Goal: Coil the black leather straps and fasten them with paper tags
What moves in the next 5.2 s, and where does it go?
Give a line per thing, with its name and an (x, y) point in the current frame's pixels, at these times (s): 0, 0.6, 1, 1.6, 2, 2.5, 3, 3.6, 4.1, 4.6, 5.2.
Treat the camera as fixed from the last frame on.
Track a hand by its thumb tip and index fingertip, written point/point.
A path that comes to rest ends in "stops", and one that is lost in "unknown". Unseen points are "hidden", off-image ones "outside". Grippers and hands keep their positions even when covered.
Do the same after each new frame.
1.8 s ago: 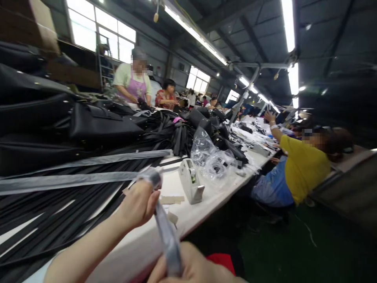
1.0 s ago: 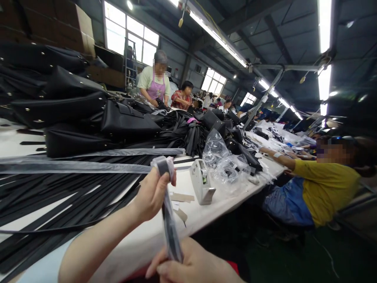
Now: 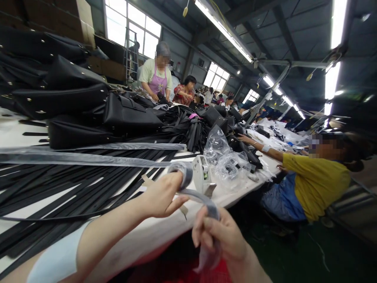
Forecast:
black strap in clear plastic sleeve: (184, 178) (176, 185) (184, 176) (184, 206) (178, 195) (160, 167) (163, 169) (165, 170) (170, 175) (169, 173) (172, 176)
tan and white paper tag: hidden hidden hidden hidden hidden hidden hidden (167, 190) (181, 176) (176, 181) (179, 180)
left hand: (189, 194)/(182, 189) (176, 162)/(186, 184) (190, 192)/(184, 190) (194, 190)/(184, 216) (189, 176)/(179, 188) (163, 147)/(160, 160) (166, 151)/(162, 164) (167, 151)/(165, 164) (170, 160)/(173, 165) (166, 158)/(170, 162) (175, 161)/(178, 168)
right hand: (201, 219)/(190, 229) (195, 205)/(196, 201) (197, 203)/(188, 211) (197, 204)/(190, 194) (184, 190)/(186, 184) (172, 192)/(171, 190) (172, 195)/(170, 195) (178, 188)/(175, 189) (197, 189)/(190, 179) (194, 198)/(185, 185) (189, 193)/(182, 181)

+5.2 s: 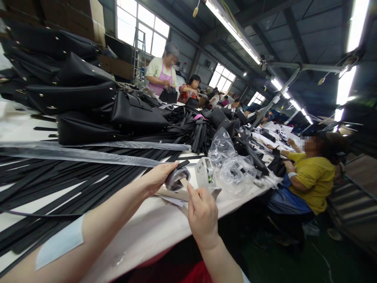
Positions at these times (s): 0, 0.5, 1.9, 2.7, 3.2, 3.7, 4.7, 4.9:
black strap in clear plastic sleeve: (177, 178) (183, 185) (194, 207) (192, 218) (192, 227) (189, 230) (185, 230) (184, 220)
tan and white paper tag: (184, 183) (188, 183) (198, 202) (197, 204) (196, 215) (195, 217) (196, 219) (195, 207)
left hand: (181, 163)/(184, 171) (188, 169)/(187, 179) (199, 213)/(192, 204) (201, 216)/(195, 219) (198, 231)/(191, 239) (200, 235)/(194, 239) (200, 225)/(191, 229) (197, 210)/(190, 220)
right hand: (194, 197)/(187, 185) (190, 189)/(186, 182) (199, 196)/(199, 196) (196, 204)/(198, 208) (195, 215)/(196, 217) (193, 216)/(196, 217) (196, 216)/(199, 219) (198, 214)/(194, 209)

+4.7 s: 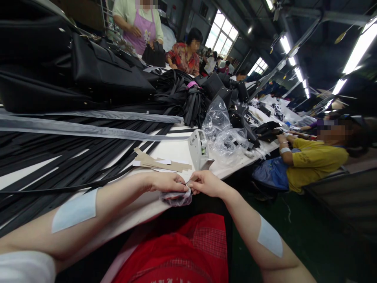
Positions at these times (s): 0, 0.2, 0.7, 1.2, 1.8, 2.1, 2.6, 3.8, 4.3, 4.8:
black strap in clear plastic sleeve: (177, 197) (176, 188) (185, 174) (186, 173) (192, 167) (194, 167) (196, 165) (195, 164) (183, 163) (189, 165)
tan and white paper tag: (188, 187) (187, 177) (187, 169) (187, 169) (191, 168) (191, 167) (192, 169) (189, 166) (180, 154) (190, 158)
left hand: (191, 192)/(183, 196) (189, 180)/(182, 188) (190, 165)/(187, 174) (190, 163)/(186, 173) (194, 164)/(189, 173) (196, 165)/(189, 174) (192, 161)/(187, 173) (192, 165)/(188, 171) (181, 148)/(177, 163) (190, 156)/(184, 168)
right hand: (189, 185)/(191, 187) (190, 183)/(186, 178) (213, 156)/(210, 155) (213, 165)/(211, 169) (197, 174)/(192, 177) (191, 172)/(189, 177) unknown

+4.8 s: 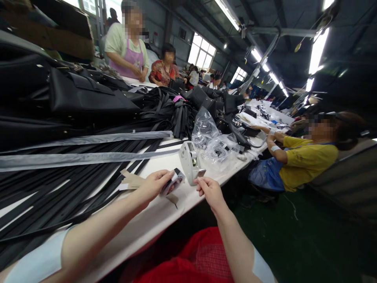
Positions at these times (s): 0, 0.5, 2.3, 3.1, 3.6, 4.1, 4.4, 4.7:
black strap in clear plastic sleeve: (173, 182) (173, 182) hidden (217, 154) stops
black strap in clear plastic sleeve: (68, 160) (68, 160) (68, 160) (24, 166) (8, 214) (201, 232) outside (266, 265)
left hand: (177, 171)/(174, 183) (177, 175)/(173, 188) (174, 177)/(173, 172) (110, 158)/(112, 160) (147, 188)/(152, 189) (116, 165)/(130, 151) (193, 253)/(214, 226) (172, 202)/(181, 191)
right hand: (198, 178)/(194, 183) (176, 182)/(172, 191) unknown

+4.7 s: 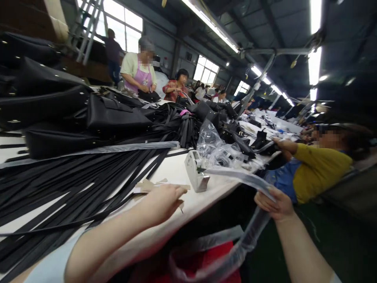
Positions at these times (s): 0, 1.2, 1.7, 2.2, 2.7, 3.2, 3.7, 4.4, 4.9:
black strap in clear plastic sleeve: (250, 236) (201, 197) (200, 200) (170, 196) (197, 185) (184, 193) (191, 188) (164, 175) (176, 187)
left hand: (180, 203)/(188, 194) (186, 192)/(175, 202) (185, 203)/(181, 218) (165, 160)/(169, 154) (191, 195)/(186, 211) (187, 183)/(193, 202) (187, 197)/(183, 203) (172, 183)/(172, 174) (169, 166)/(173, 195)
right hand: (267, 189)/(261, 193) (226, 212)/(224, 205) (221, 206)/(222, 203) (175, 242)/(164, 246) (213, 181)/(211, 195) (185, 208)/(185, 191) (212, 196)/(203, 212) (177, 252)/(167, 266) (203, 195)/(190, 205)

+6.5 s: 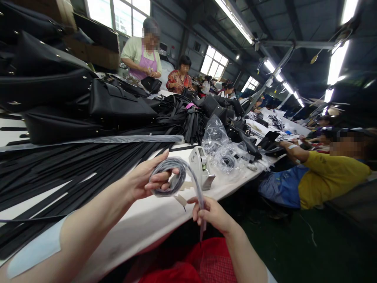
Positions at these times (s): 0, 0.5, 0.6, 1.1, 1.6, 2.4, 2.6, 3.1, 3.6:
black strap in clear plastic sleeve: (172, 176) (187, 177) (185, 177) (187, 192) (175, 217) (162, 170) (158, 166) (167, 171) (153, 206)
tan and white paper tag: hidden hidden hidden hidden hidden hidden hidden (168, 187) (178, 170)
left hand: (167, 153)/(177, 173) (187, 182)/(184, 187) (187, 186)/(181, 191) (192, 182)/(183, 203) (194, 196)/(193, 193) (169, 155)/(166, 158) (162, 149)/(161, 153) (173, 156)/(171, 159) (155, 191)/(156, 190)
right hand: (196, 211)/(189, 206) (185, 198)/(172, 211) (192, 192)/(184, 199) (199, 194)/(197, 182) (184, 209)/(182, 207) (181, 189)/(179, 185) (171, 190)/(170, 186) (173, 187)/(172, 188) (185, 184)/(181, 182)

